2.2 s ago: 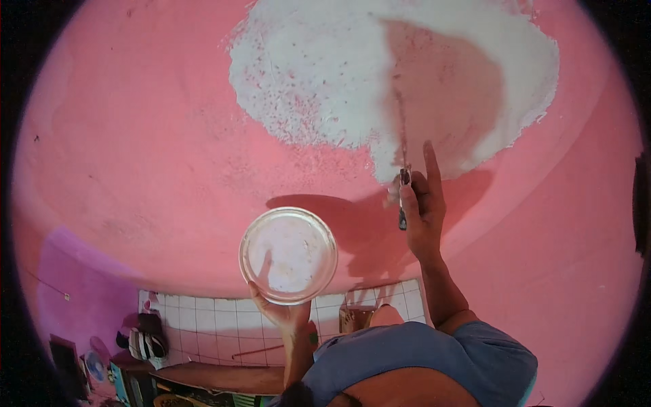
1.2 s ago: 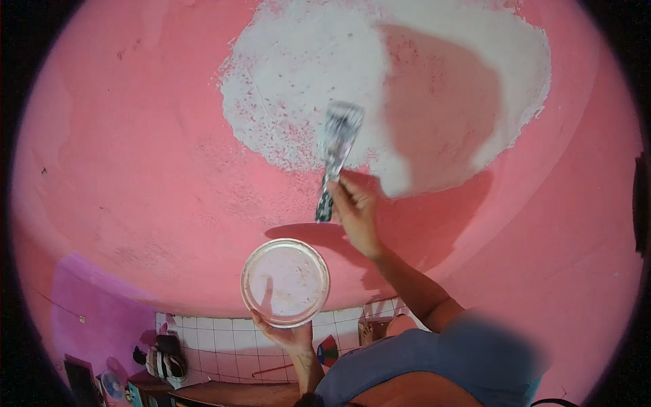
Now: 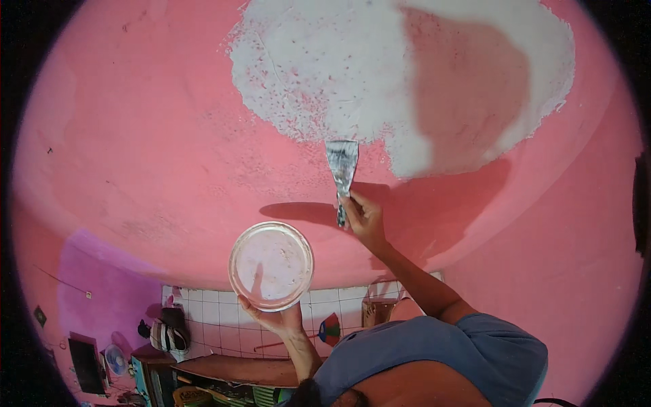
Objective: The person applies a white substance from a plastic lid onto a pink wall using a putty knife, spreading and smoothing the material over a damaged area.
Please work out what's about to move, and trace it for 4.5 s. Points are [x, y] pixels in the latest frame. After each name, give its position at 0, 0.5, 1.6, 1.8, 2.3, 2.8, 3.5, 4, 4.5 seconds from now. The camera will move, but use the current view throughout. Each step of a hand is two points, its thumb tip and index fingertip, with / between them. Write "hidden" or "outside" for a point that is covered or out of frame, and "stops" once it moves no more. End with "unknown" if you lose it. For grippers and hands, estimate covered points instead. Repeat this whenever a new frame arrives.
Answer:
round white plastic lid: hidden [273, 265] [282, 260] hidden hidden hidden hidden [292, 255] [291, 257]
metal putty knife with black handle: [343, 181] [352, 186] [368, 173] [368, 177] [370, 187] [363, 174] [362, 180] [354, 162] [324, 89]
right hand: [342, 198]/[336, 194] [352, 199]/[348, 203] [371, 194]/[369, 199] [371, 195]/[369, 200] [373, 202]/[368, 200] [367, 188]/[365, 197] [367, 200]/[368, 200] [371, 191]/[373, 172] [343, 124]/[330, 101]

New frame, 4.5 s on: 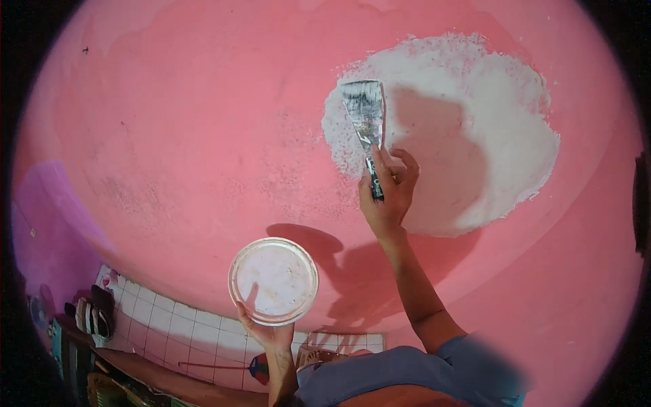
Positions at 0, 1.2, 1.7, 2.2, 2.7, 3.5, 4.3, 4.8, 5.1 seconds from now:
metal putty knife with black handle: [369, 135] [366, 121] [370, 160] [373, 180] [369, 172] [353, 217] [342, 176] [346, 193] [342, 142]
right hand: [371, 172]/[374, 148] [366, 162]/[365, 136] [367, 199]/[367, 180] [368, 211]/[369, 193] [361, 207]/[362, 189] [355, 237]/[349, 223] [343, 209]/[335, 190] [351, 222]/[343, 204] [345, 178]/[338, 158]

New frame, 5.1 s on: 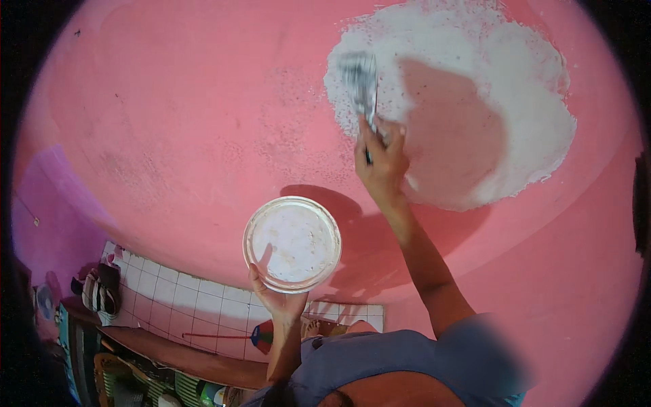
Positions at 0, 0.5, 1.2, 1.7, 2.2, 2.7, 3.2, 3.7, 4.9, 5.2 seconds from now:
round white plastic lid: [290, 245] [292, 243] [289, 243] [269, 249] [275, 244] [270, 245] [270, 245] [268, 247] [263, 257] [256, 261]
metal putty knife with black handle: [365, 105] [377, 84] [411, 116] [371, 94] [424, 55] [440, 81] [466, 112] [488, 178] [404, 93] [427, 77]
right hand: [367, 142]/[362, 120] [372, 125]/[368, 104] [390, 140]/[415, 115] [362, 125]/[373, 99] [400, 86]/[418, 60] [408, 110]/[430, 88] [444, 129]/[465, 115] [482, 196]/[491, 169] [381, 121]/[381, 98] [410, 88]/[406, 71]

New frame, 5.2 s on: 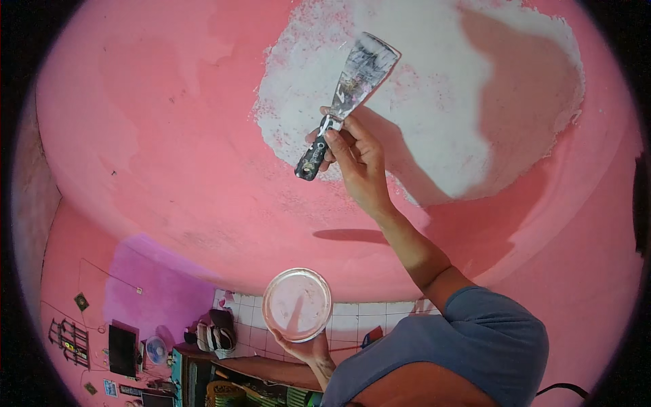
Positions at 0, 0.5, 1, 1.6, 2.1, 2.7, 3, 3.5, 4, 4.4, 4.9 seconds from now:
metal putty knife with black handle: [344, 105] [309, 169] [314, 164] [321, 181] [436, 149] [401, 44] [384, 14] [363, 26] [400, 52] outside outside
left hand: [272, 332]/[279, 305] [273, 333]/[281, 305] [274, 330]/[282, 301] [275, 329]/[284, 301] [277, 325]/[295, 294] [280, 327]/[302, 295] stops
right hand: [327, 134]/[319, 115] [303, 193]/[296, 182] [306, 191]/[301, 180] [353, 193]/[335, 162] [478, 158]/[412, 108] [447, 20]/[387, 25] outside outside [444, 10]/[394, 19] outside outside

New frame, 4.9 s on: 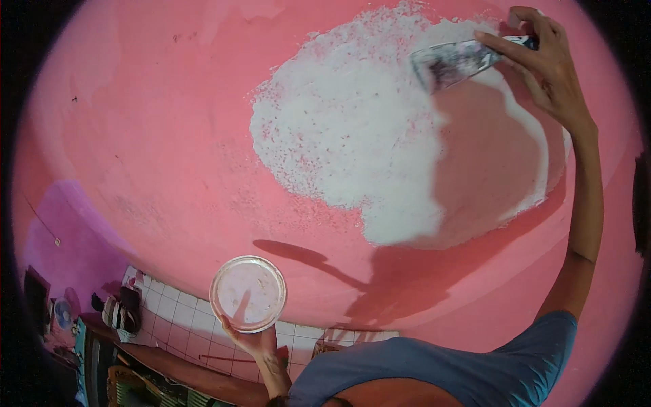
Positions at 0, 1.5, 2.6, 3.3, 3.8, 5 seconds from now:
metal putty knife with black handle: [478, 55] [378, 99] [356, 62] [332, 123] [316, 82] [324, 114]
left hand: [221, 319]/[244, 291] [221, 320]/[234, 292] [223, 320]/[239, 294] [223, 320]/[242, 294] [224, 324]/[241, 300] [228, 327]/[244, 304]
right hand: [495, 66]/[475, 47] [392, 73]/[376, 71] [372, 33]/[358, 33] [330, 112]/[322, 117] [325, 69]/[317, 68] [330, 98]/[321, 100]

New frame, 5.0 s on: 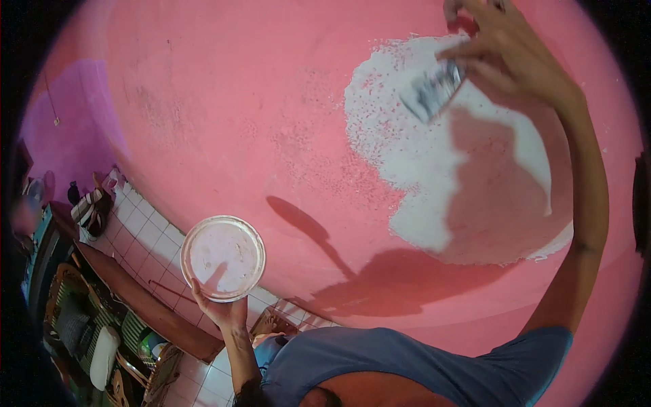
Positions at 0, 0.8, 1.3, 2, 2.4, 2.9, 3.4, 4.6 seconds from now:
metal putty knife with black handle: [451, 71] [442, 73] [427, 12] [447, 58] [455, 58] [435, 80] [411, 40] [379, 88]
right hand: [469, 59]/[455, 55] [456, 66]/[455, 44] [470, 23]/[469, 0] [458, 53]/[447, 15] [461, 44]/[452, 6] [444, 64]/[428, 30] [407, 22]/outside [377, 59]/[345, 32]

